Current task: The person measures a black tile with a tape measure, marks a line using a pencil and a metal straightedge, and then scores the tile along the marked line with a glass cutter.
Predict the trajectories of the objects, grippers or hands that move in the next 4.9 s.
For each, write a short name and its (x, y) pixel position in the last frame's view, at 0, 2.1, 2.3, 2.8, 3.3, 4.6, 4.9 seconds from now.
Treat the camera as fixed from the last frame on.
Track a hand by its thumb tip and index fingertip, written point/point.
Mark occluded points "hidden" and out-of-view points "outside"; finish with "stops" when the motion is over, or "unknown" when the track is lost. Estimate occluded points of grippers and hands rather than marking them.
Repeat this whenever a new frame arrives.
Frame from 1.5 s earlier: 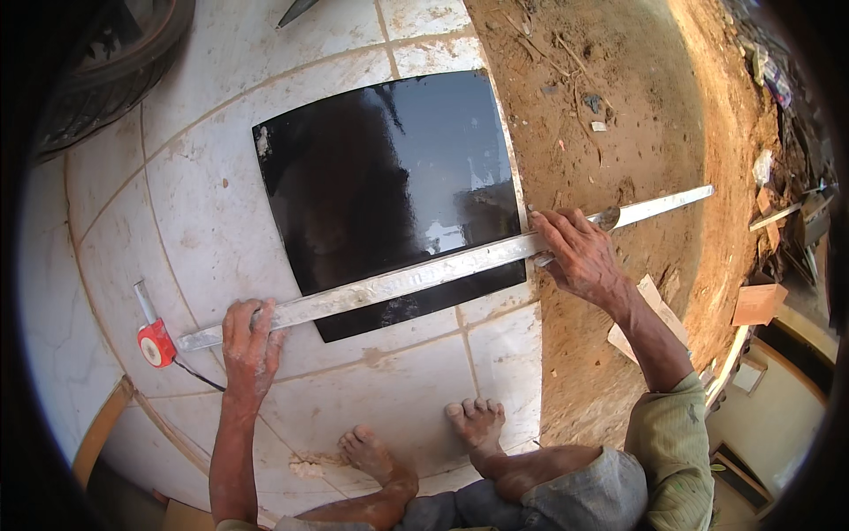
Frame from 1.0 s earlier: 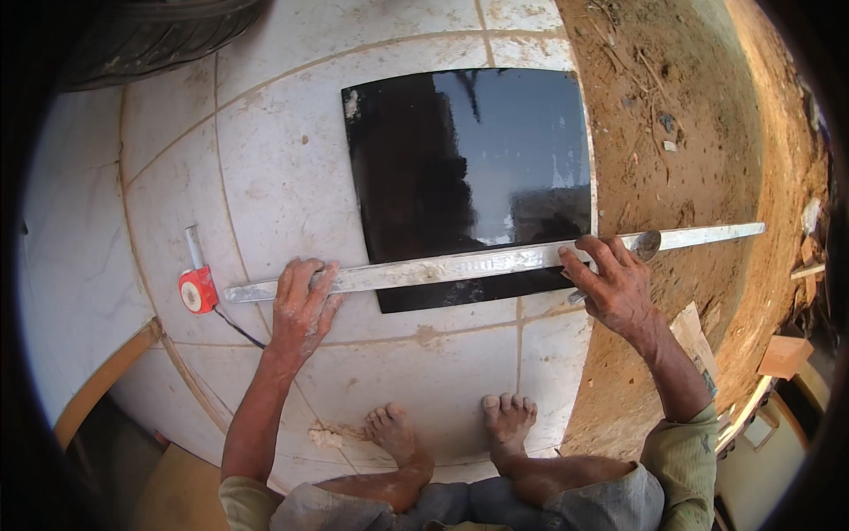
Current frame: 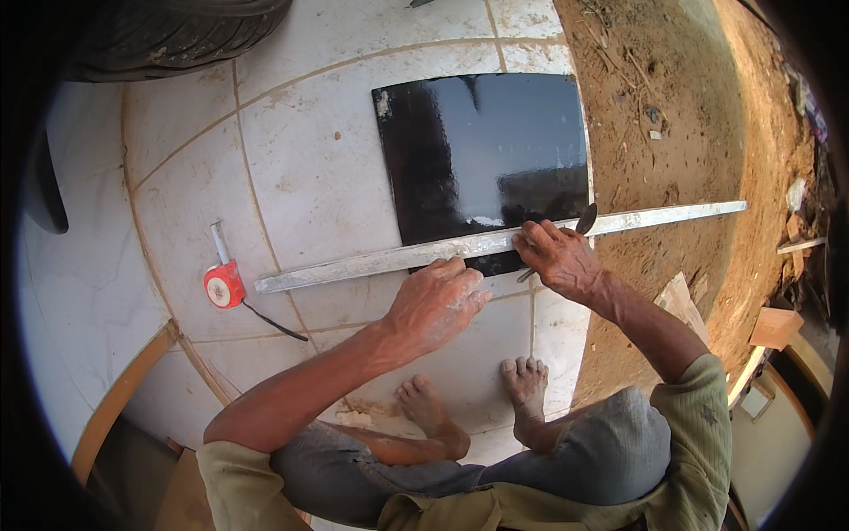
long metal straightedge: (497, 242) (525, 242) (525, 243) (526, 244) (515, 244) (494, 245) (494, 244)
small handheld glass cutter: (558, 246) (627, 219) (625, 218) (622, 218) (626, 216) (638, 211) (641, 182)
left hand: (485, 298)/(476, 281) (499, 254)/(439, 252) (492, 259)/(434, 252) (489, 262)/(432, 255) (498, 257)/(439, 252) (507, 250)/(446, 249) (507, 246)/(445, 247)
right hand: (535, 261)/(525, 238) (609, 247)/(593, 214) (611, 248)/(593, 213) (611, 247)/(592, 215) (611, 242)/(595, 215) (616, 221)/(606, 193) (630, 189)/(624, 175)

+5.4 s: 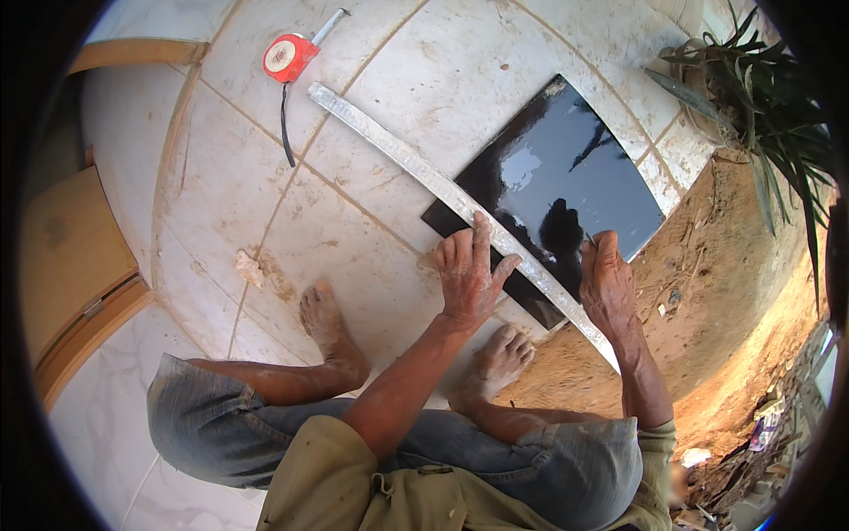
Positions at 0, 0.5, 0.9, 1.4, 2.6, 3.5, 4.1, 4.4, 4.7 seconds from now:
long metal straightedge: (511, 248) (500, 232) (480, 214) (469, 203) (517, 258) (464, 203) (515, 256) (515, 255) (503, 237)
small handheld glass cutter: (597, 247) (547, 230) (537, 219) (530, 221) (608, 332) (527, 217) (603, 323) (641, 334) (551, 220)
left hand: (515, 261)/(481, 213) (515, 257)/(486, 216) (507, 262)/(491, 236) (509, 263)/(494, 240) (512, 262)/(478, 214) (506, 266)/(495, 240) (515, 263)/(481, 216) stops
right hand: (583, 247)/(594, 245) (520, 222)/(521, 204) (493, 218)/(490, 200) (483, 219)/(480, 204) (587, 331)/(586, 318) (481, 214)/(478, 200) (583, 320)/(583, 312) (619, 322)/(618, 314) (525, 222)/(525, 211)

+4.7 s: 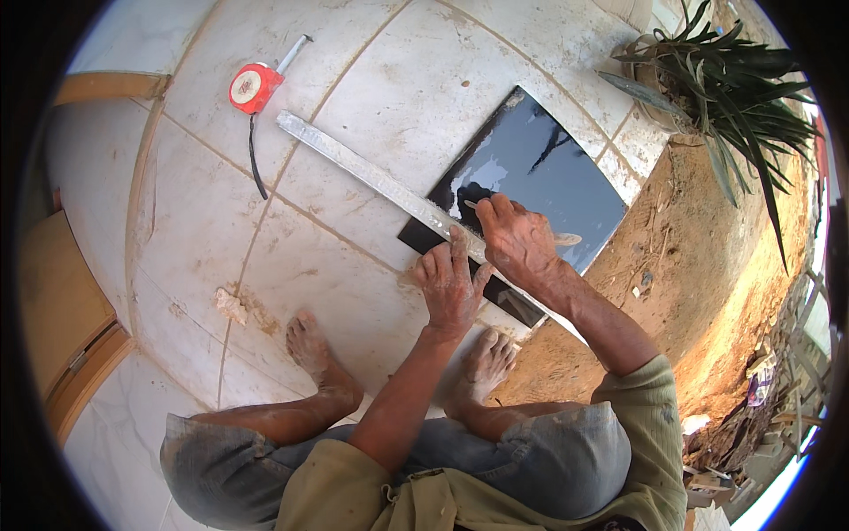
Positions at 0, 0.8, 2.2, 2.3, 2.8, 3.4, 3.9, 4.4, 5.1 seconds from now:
long metal straightedge: (475, 247) (478, 250) (475, 253) (487, 260) (500, 265) (594, 134) (598, 129) (618, 158) (618, 158)
glossy black tile: (524, 190) (524, 190) (524, 190) (524, 190) (524, 190) (524, 190) (524, 190) (524, 190) (525, 218)
small handheld glass cutter: (520, 226) (536, 264) (534, 261) (577, 297) (594, 333) hidden hidden (547, 318) (560, 347)
left hand: (490, 265)/(455, 229) (485, 270)/(458, 233) (487, 267)/(456, 235) (490, 266)/(454, 228) (485, 260)/(450, 221) (396, 228)/(361, 209) (407, 244)/(377, 226) (409, 238)/(382, 229) (394, 207)/(382, 217)
right hand: (496, 230)/(494, 220) (507, 272)/(504, 260) (507, 271)/(505, 261) (549, 301)/(548, 294) (558, 321)/(569, 300) (629, 256)/(641, 244) (634, 215)/(646, 203) (540, 319)/(546, 310) (541, 332)/(540, 339)

